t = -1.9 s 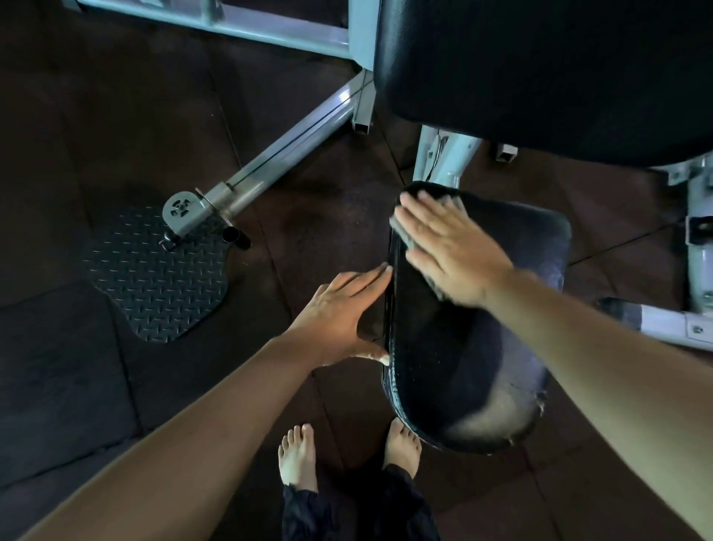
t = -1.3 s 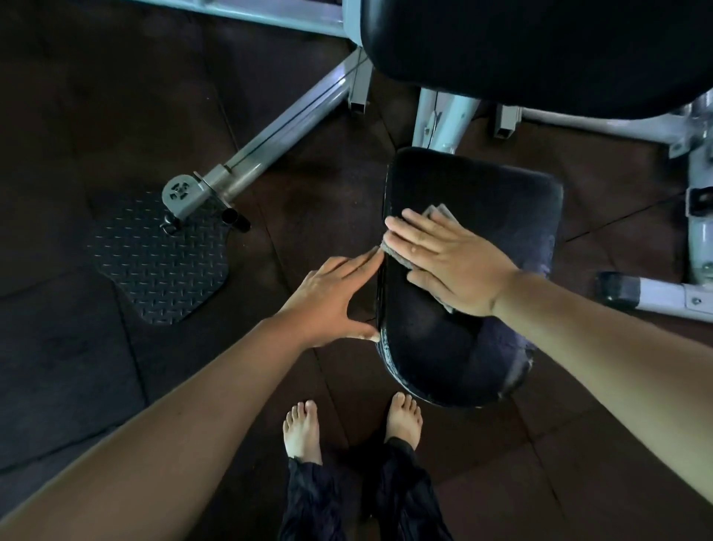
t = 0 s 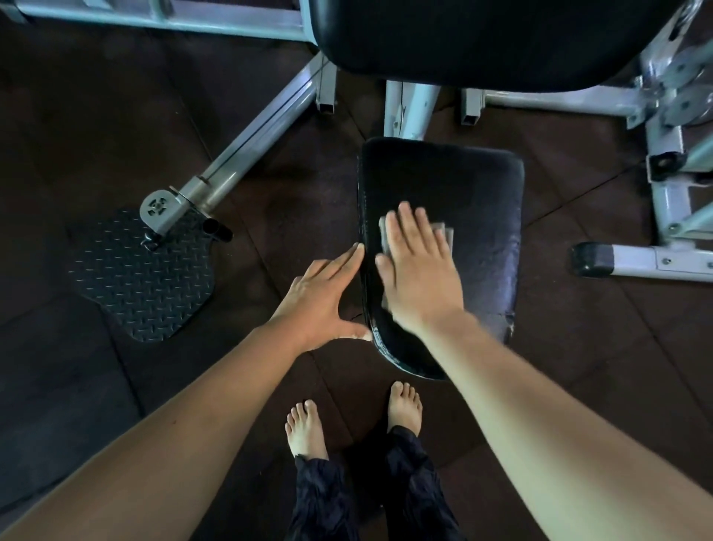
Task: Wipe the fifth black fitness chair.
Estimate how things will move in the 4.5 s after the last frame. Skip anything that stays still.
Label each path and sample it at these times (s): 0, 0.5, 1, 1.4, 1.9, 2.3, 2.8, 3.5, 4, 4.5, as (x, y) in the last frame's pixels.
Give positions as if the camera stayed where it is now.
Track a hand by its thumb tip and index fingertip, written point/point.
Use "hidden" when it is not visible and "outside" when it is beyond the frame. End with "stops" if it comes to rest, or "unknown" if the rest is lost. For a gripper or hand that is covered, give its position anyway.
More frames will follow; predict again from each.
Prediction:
small grey cleaning cloth: (414, 262) (467, 259) (498, 243) (499, 209) (466, 185) (403, 205) (392, 219) (425, 323) (471, 316) (452, 269)
right hand: (383, 252)/(396, 211) (437, 246)/(456, 209) (480, 224)/(503, 194) (474, 194)/(493, 162) (437, 171)/(450, 137) (376, 203)/(377, 163) (367, 216)/(367, 176) (394, 328)/(409, 282) (446, 310)/(466, 270) (427, 263)/(444, 222)

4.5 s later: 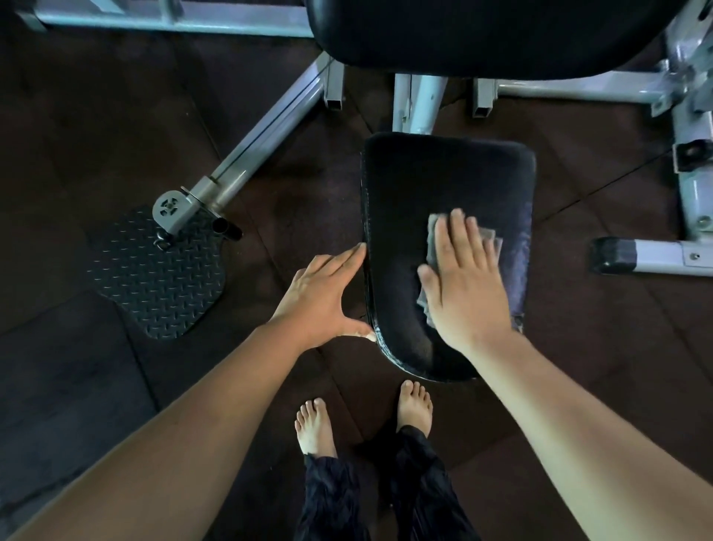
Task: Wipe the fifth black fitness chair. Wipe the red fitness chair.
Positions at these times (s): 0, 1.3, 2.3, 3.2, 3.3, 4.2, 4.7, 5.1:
small grey cleaning cloth: (458, 268) (431, 319) (377, 219) hidden hidden hidden hidden outside
left hand: (375, 329)/(361, 238) (405, 315)/(388, 280) (313, 228)/(384, 212) unknown
right hand: (431, 261)/(449, 219) (432, 287)/(436, 278) (401, 322)/(340, 138) unknown

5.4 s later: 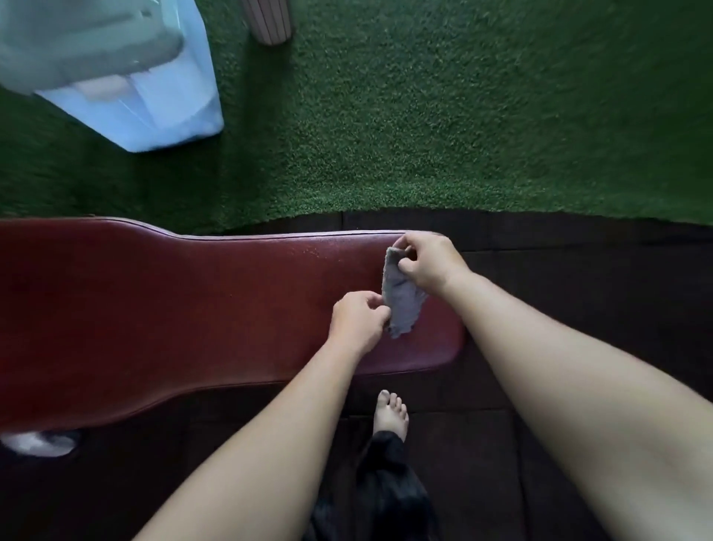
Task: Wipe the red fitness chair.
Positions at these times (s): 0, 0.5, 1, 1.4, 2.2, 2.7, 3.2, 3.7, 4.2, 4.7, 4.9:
small grey cleaning cloth: (402, 290) (399, 276) (431, 262) (397, 251) (370, 337) (411, 338) (449, 277) (414, 252) (383, 294) (328, 341) (385, 337)
left hand: (390, 316)/(395, 314) (313, 284)/(309, 249) (312, 285)/(306, 249) (311, 284)/(306, 248) (311, 283)/(305, 246) (311, 283)/(305, 246) (311, 285)/(305, 247) (311, 284)/(305, 248) (312, 284)/(305, 247) (247, 302)/(245, 264) (216, 308)/(217, 269)
right hand: (404, 264)/(395, 257) (371, 278)/(396, 246) (400, 259)/(428, 230) (369, 254)/(386, 225) (340, 330)/(372, 306) (390, 328)/(419, 308) (438, 262)/(476, 262) (386, 239)/(415, 227) (354, 284)/(393, 267) (295, 338)/(327, 307) (358, 324)/(399, 309)

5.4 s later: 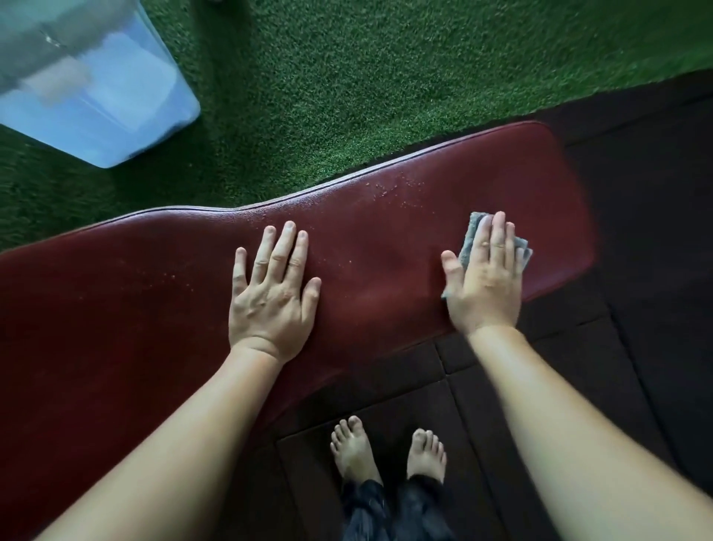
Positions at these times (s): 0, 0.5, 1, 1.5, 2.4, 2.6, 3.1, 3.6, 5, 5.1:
small grey cleaning cloth: (488, 255) (411, 185) (381, 201) (391, 214) (367, 314) (383, 302) (333, 283) (290, 226) (223, 380) (216, 390)
left hand: (310, 279)/(295, 233) (308, 278)/(293, 233) (308, 278)/(293, 233) (308, 277)/(293, 234) (235, 306)/(214, 256) (178, 321)/(158, 272) (174, 323)/(152, 277) (174, 323)/(152, 276) (85, 370)/(65, 318) (81, 376)/(62, 323)
right hand: (455, 252)/(497, 222) (368, 180)/(406, 146) (339, 202)/(361, 163) (351, 221)/(368, 177) (333, 322)/(353, 274) (342, 299)/(380, 261) (287, 279)/(341, 244) (236, 226)/(275, 183) (174, 390)/(219, 334) (175, 403)/(201, 344)

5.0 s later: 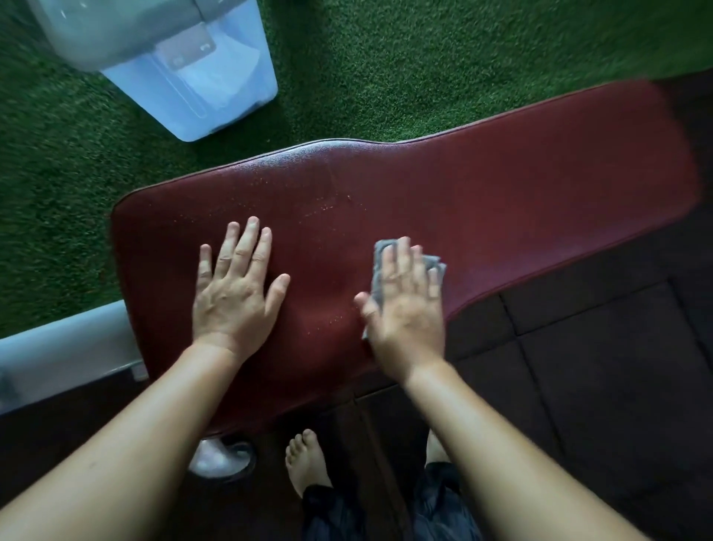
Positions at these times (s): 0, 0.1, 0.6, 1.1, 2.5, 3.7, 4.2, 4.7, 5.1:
small grey cleaning cloth: (404, 286) (395, 296) (414, 281) (417, 191) (314, 180) (227, 246) (191, 233) (152, 228) (165, 243)
left hand: (281, 275)/(259, 231) (276, 281)/(258, 235) (277, 282)/(258, 235) (277, 281)/(259, 235) (168, 294)/(134, 241) (134, 366)/(110, 268) (144, 367)/(111, 267) (144, 365)/(111, 268) (149, 363)/(110, 268)
right hand: (364, 292)/(394, 248) (360, 307)/(376, 258) (380, 289)/(398, 242) (380, 192)/(409, 157) (270, 206)/(289, 150) (195, 272)/(198, 216) (151, 259)/(159, 203) (112, 252)/(112, 198) (135, 225)/(126, 191)

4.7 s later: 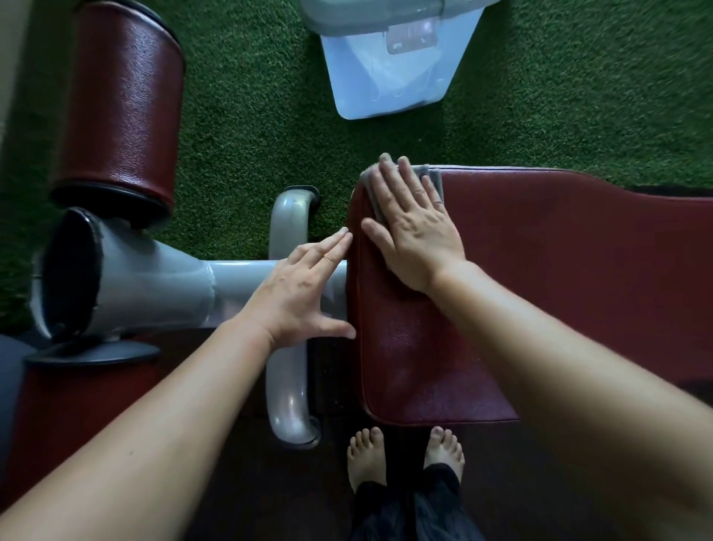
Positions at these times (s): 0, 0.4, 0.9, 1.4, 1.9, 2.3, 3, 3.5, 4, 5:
small grey cleaning cloth: (405, 209) (402, 225) (397, 274) (395, 356) (407, 349) (413, 365) (494, 345) (525, 380) (549, 361) (529, 231)
left hand: (355, 333)/(347, 232) (354, 332)/(347, 232) (351, 364)/(343, 256) (353, 372)/(347, 266) (354, 377)/(346, 267) stops
right hand: (367, 220)/(376, 169) (387, 201)/(387, 166) (384, 257)/(386, 217) (376, 339)/(381, 300) (376, 342)/(391, 288) (385, 360)/(401, 308) (467, 334)/(500, 295) (496, 371)/(527, 326) (516, 352)/(539, 305) (500, 221)/(526, 178)

